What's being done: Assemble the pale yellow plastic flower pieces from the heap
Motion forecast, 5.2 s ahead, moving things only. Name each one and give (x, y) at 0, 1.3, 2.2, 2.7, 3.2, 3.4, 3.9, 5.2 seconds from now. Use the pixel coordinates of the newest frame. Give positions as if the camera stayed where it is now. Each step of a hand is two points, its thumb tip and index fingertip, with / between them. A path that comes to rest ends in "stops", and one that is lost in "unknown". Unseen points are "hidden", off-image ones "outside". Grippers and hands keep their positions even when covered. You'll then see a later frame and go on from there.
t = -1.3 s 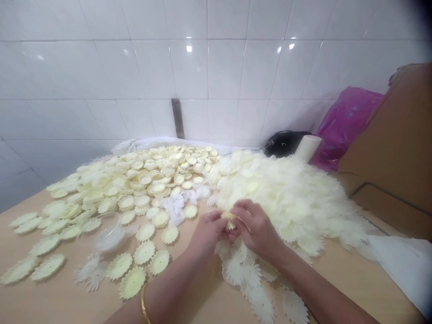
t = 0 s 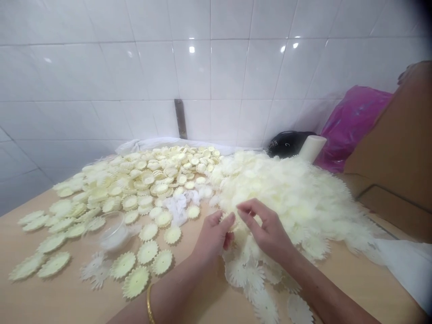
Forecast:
small stack of pale yellow flower pieces: (227, 221) (233, 224) (236, 226) (228, 226) (235, 223) (240, 225) (234, 226) (231, 224)
left hand: (235, 214)/(230, 227) (238, 219)/(240, 224) (243, 226)/(245, 228) (238, 213)/(234, 226) (244, 225)/(242, 227) (247, 227)/(244, 232) (243, 222)/(237, 233) (222, 204)/(241, 227)
right hand: (243, 213)/(238, 216) (237, 219)/(234, 214) (275, 189)/(269, 182) (238, 222)/(239, 218) (243, 211)/(247, 222) (250, 204)/(254, 216) (278, 192)/(271, 184) (235, 223)/(243, 223)

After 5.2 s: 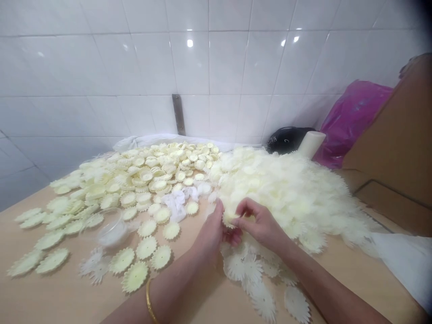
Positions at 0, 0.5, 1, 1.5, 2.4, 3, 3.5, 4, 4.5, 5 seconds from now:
left hand: (221, 200)/(240, 223) (244, 217)/(244, 224) (240, 217)/(240, 219) (241, 220)/(238, 222) (238, 215)/(232, 224) (242, 218)/(233, 228) (247, 225)/(238, 219) (237, 212)/(234, 215) (239, 220)/(232, 213) (234, 221)/(229, 214)
right hand: (234, 218)/(241, 218) (237, 214)/(248, 217) (239, 206)/(246, 217) (240, 209)/(245, 218) (259, 198)/(252, 195) (236, 214)/(239, 219) (232, 216)/(245, 221) (239, 209)/(247, 225) (235, 215)/(241, 220) (241, 209)/(245, 216)

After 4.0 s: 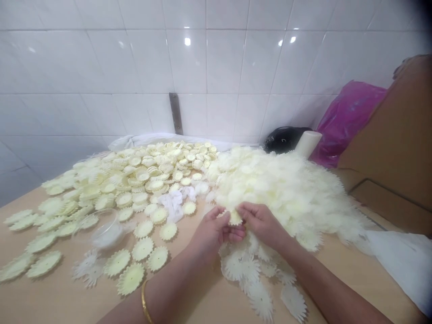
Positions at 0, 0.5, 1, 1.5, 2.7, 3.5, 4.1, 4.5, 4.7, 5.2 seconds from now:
small stack of pale yellow flower pieces: (235, 218) (227, 216) (234, 219) (227, 217) (229, 214) (226, 216) (231, 233) (225, 227) stops
left hand: (234, 212)/(231, 215) (236, 220)/(230, 213) (231, 221)/(226, 214) (237, 220)/(225, 220) (230, 219)/(226, 218) (236, 220)/(224, 218) (237, 231)/(229, 233) (230, 211)/(230, 217) (232, 213)/(226, 218) (227, 208)/(225, 216)
right hand: (237, 209)/(244, 224) (233, 215)/(239, 220) (238, 209)/(243, 216) (234, 216)/(236, 221) (252, 193)/(252, 204) (234, 216)/(232, 214) (268, 184)/(269, 194) (243, 201)/(247, 209) (239, 205)/(241, 214) (237, 206)/(247, 215)

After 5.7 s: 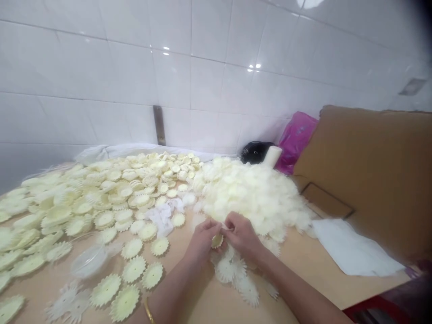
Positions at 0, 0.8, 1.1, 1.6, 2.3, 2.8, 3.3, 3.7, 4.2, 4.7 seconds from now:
small stack of pale yellow flower pieces: (217, 240) (222, 241) (220, 241) (223, 227) (203, 218) (208, 221) (211, 229) (218, 224) (215, 231) (221, 228)
left hand: (224, 225)/(220, 231) (231, 225)/(224, 233) (230, 229)/(223, 234) (235, 221)/(226, 218) (207, 219)/(199, 209) (216, 222)/(209, 213) (220, 226)/(214, 215) (225, 224)/(220, 220) (217, 214)/(216, 227) (229, 234)/(231, 228)
right hand: (223, 226)/(231, 232) (230, 233)/(230, 238) (244, 222)/(242, 229) (258, 212)/(257, 210) (238, 272)/(234, 245) (236, 259)/(244, 243) (234, 202)/(232, 207) (225, 217)/(219, 217) (222, 227)/(215, 217) (225, 221)/(222, 224)

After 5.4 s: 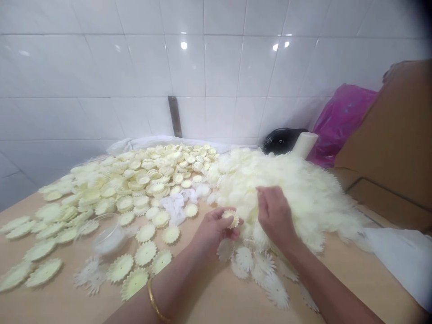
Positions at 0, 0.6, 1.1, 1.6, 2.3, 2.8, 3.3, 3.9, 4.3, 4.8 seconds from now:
small stack of pale yellow flower pieces: (231, 219) (226, 222) (232, 221) (238, 224) (228, 220) (230, 220) (228, 219) (230, 219) (228, 220) (237, 220)
left hand: (236, 220)/(237, 214) (235, 211)/(231, 222) (236, 213)/(237, 220) (248, 225)/(245, 230) (238, 215)/(232, 226) (249, 225)/(240, 225) (232, 208)/(232, 218) (242, 219)/(236, 230) (247, 222)/(236, 228) (240, 217)/(240, 220)
right hand: (264, 196)/(257, 192) (237, 217)/(235, 212) (240, 212)/(240, 220) (257, 198)/(256, 209) (247, 205)/(243, 203) (239, 211)/(246, 223) (261, 194)/(265, 209) (240, 210)/(240, 216) (234, 220)/(236, 224) (240, 211)/(243, 218)

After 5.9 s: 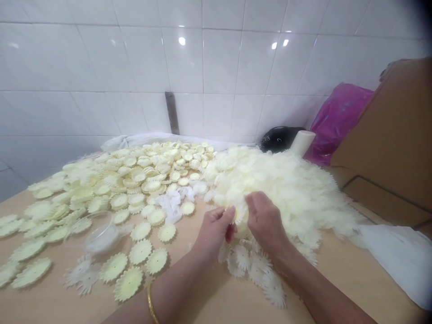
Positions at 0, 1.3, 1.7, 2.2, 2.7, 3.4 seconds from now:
small stack of pale yellow flower pieces: (229, 216) (231, 221) (237, 218) (222, 204) (219, 210) (227, 218)
left hand: (236, 208)/(231, 226) (230, 205)/(235, 222) (239, 215)/(233, 222) (230, 202)/(226, 208) (232, 208)/(228, 213) (236, 213)/(226, 221)
right hand: (248, 198)/(248, 210) (232, 214)/(237, 214) (244, 199)/(246, 211) (250, 196)/(254, 204) (232, 213)/(234, 208) (261, 191)/(260, 203)

